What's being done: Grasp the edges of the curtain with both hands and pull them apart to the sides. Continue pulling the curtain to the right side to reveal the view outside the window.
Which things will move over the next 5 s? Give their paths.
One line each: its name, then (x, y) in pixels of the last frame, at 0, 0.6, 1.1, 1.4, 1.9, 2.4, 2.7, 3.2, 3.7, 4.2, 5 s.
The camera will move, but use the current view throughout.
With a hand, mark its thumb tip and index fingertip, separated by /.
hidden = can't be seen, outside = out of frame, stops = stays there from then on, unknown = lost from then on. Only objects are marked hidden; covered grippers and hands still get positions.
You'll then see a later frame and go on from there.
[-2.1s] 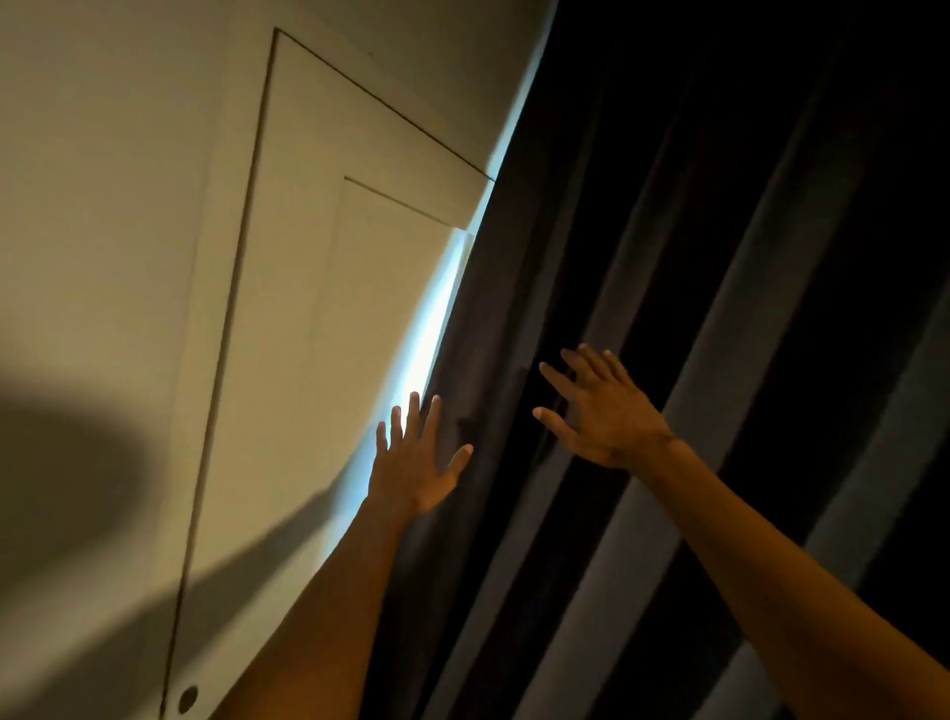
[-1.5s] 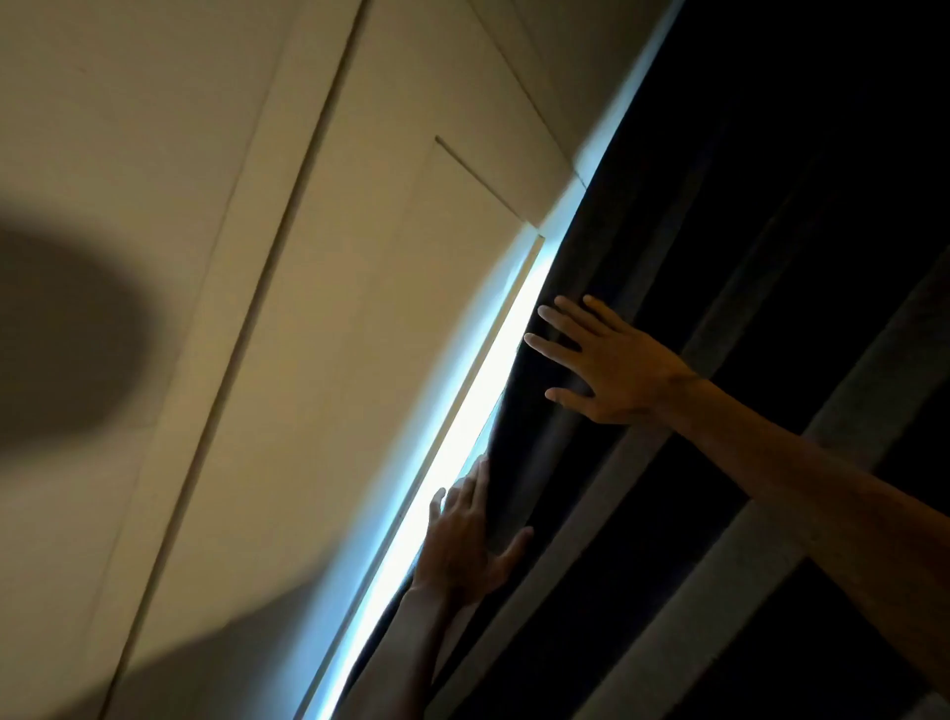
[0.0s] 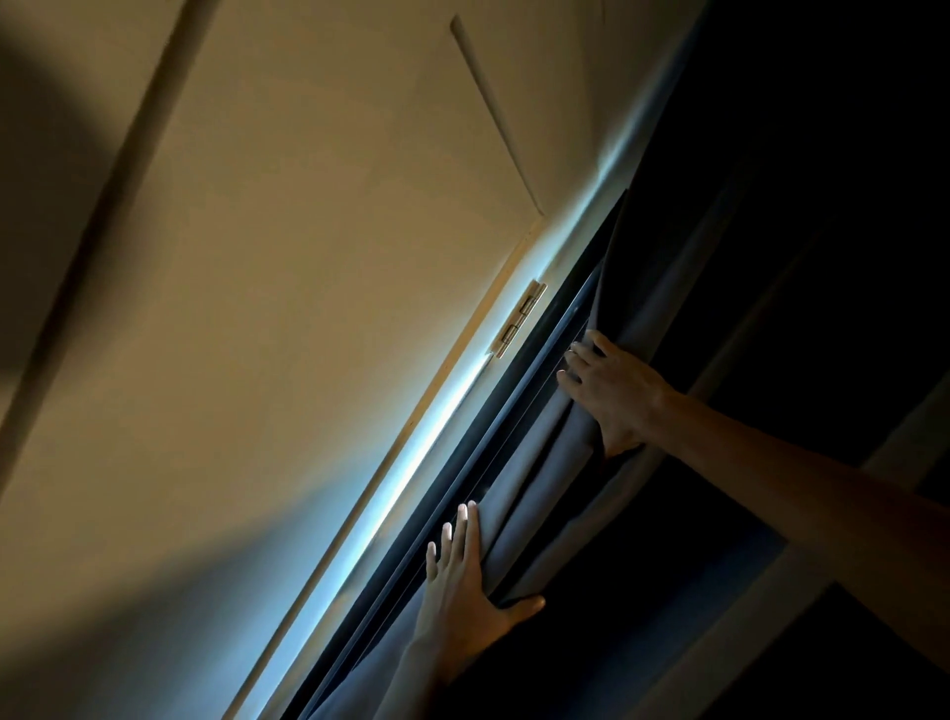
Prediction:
dark gray curtain: (727, 430) (752, 451) (779, 472) (778, 449) (814, 439) (882, 426) (926, 458) outside outside outside outside
left hand: (542, 598)/(468, 499) (555, 620)/(483, 521) (580, 613)/(521, 541) (545, 537)/(529, 518) (576, 560)/(591, 581) (635, 598)/(639, 618) (686, 646)/(656, 619) outside/(742, 684) outside outside outside
right hand: (599, 438)/(562, 364) (613, 473)/(592, 388) (613, 468)/(624, 398) (609, 449)/(645, 408) (628, 461)/(633, 406) (689, 490)/(707, 434) (744, 536)/(769, 476) (862, 626)/(882, 540) outside/(943, 571) (948, 695)/outside outside

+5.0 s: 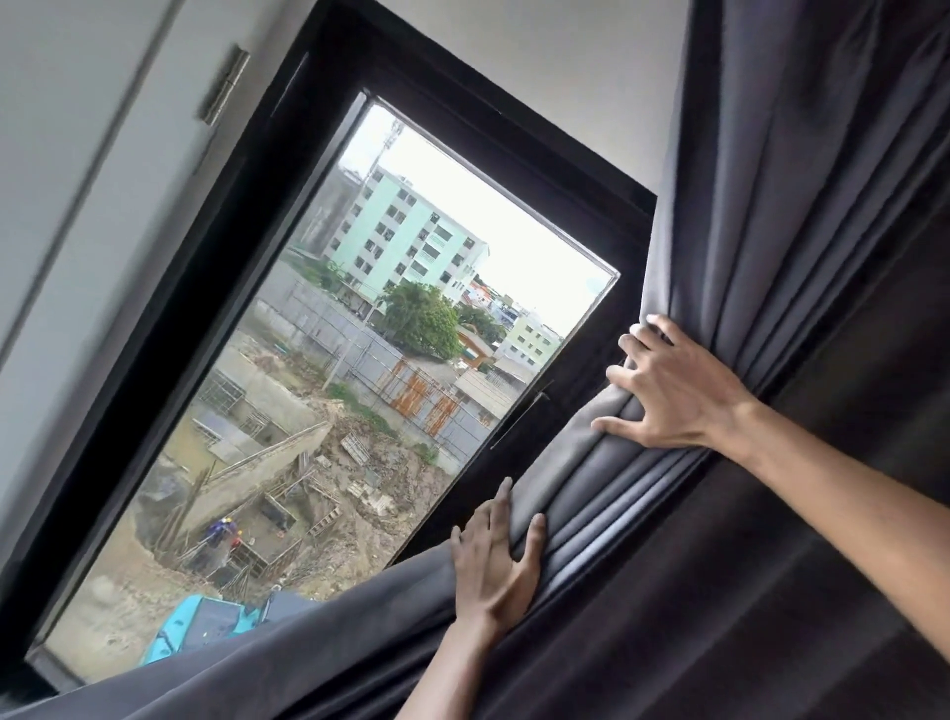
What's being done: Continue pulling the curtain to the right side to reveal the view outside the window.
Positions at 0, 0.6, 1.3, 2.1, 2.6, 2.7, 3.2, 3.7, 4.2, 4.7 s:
dark gray curtain: (757, 430) (925, 619) (940, 680) outside outside outside outside outside outside outside
left hand: (536, 514)/(507, 474) (681, 658)/(634, 599) (728, 672)/(679, 616) outside/(775, 658) outside outside outside outside outside outside
right hand: (593, 428)/(639, 390) (746, 570)/(767, 515) (785, 586)/(816, 532) (888, 631)/(902, 566) outside outside outside outside outside outside

